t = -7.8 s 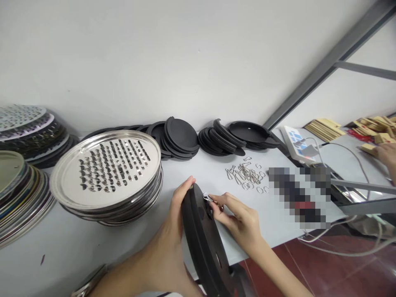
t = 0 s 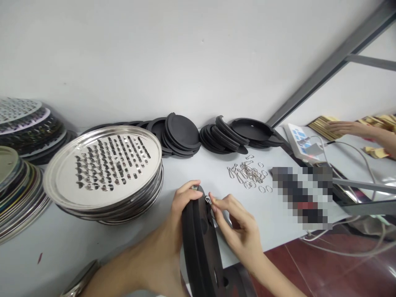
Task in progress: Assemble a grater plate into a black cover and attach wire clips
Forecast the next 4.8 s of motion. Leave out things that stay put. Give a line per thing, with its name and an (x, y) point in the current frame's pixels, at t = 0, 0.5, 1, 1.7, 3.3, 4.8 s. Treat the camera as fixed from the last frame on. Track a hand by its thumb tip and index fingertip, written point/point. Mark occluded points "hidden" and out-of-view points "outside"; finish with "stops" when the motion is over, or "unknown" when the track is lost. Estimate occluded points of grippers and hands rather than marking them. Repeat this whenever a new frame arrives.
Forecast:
round black cover with metal plate: (202, 247) (201, 248) (201, 248) (201, 249) hidden (195, 235)
small silver wire clip: (208, 199) (208, 201) (208, 203) (208, 204) (211, 200) (194, 205)
right hand: (216, 211)/(209, 202) (215, 213)/(209, 206) (215, 214)/(209, 207) (215, 215)/(209, 210) (218, 205)/(215, 205) (203, 200)/(202, 200)

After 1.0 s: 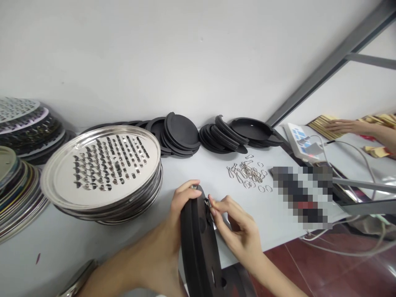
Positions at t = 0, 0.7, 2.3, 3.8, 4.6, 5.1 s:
round black cover with metal plate: (200, 248) (200, 248) hidden (194, 231) (199, 228) (199, 228)
small silver wire clip: (207, 202) (208, 203) (210, 199) (192, 205) (194, 198) (193, 198)
right hand: (215, 214)/(208, 206) (214, 215)/(208, 210) (217, 205)/(215, 204) (202, 200)/(201, 199) (198, 199)/(195, 200) (198, 206)/(188, 200)

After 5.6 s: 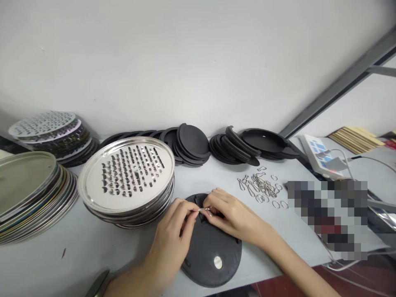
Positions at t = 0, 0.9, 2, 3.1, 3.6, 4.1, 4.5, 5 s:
left hand: (193, 212)/(198, 214) (192, 215)/(198, 222) (195, 210)/(201, 221) (192, 213)/(200, 218) (196, 213)/(197, 218) (209, 206)/(203, 215) (206, 205)/(202, 216) (203, 201)/(199, 203)
right hand: (205, 212)/(208, 216) (208, 210)/(206, 210) (207, 207)/(205, 211) (207, 208)/(207, 211) (206, 215)/(204, 209) (214, 214)/(206, 215) (216, 216)/(205, 214) (210, 213)/(204, 212)

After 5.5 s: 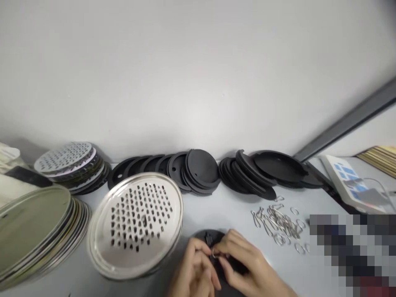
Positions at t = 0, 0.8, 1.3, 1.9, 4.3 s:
round black cover with metal plate: (220, 274) (210, 284) (200, 282) outside outside
small silver wire clip: (217, 255) (222, 248) (224, 268) (223, 273) outside
left hand: (212, 263)/(209, 257) (206, 286)/(205, 249) outside/(213, 291) outside outside
right hand: (220, 258)/(212, 258) (225, 259)/(224, 266) (227, 282)/outside (235, 282)/(234, 296) outside

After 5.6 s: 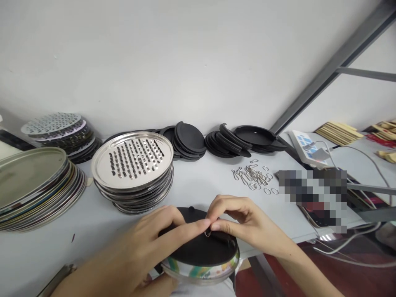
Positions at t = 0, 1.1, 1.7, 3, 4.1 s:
round black cover with metal plate: (198, 243) (194, 228) (195, 223) stops
small silver wire clip: (208, 231) (216, 217) hidden (201, 211) (202, 211)
left hand: (166, 259)/(208, 228) (174, 249)/(212, 222) (181, 242)/(217, 214) (178, 242)/(207, 221) (179, 241)/(208, 219)
right hand: (211, 225)/(209, 228) (221, 214)/(213, 213) (220, 209)/(213, 209) (214, 237)/(205, 210) (220, 239)/(207, 211)

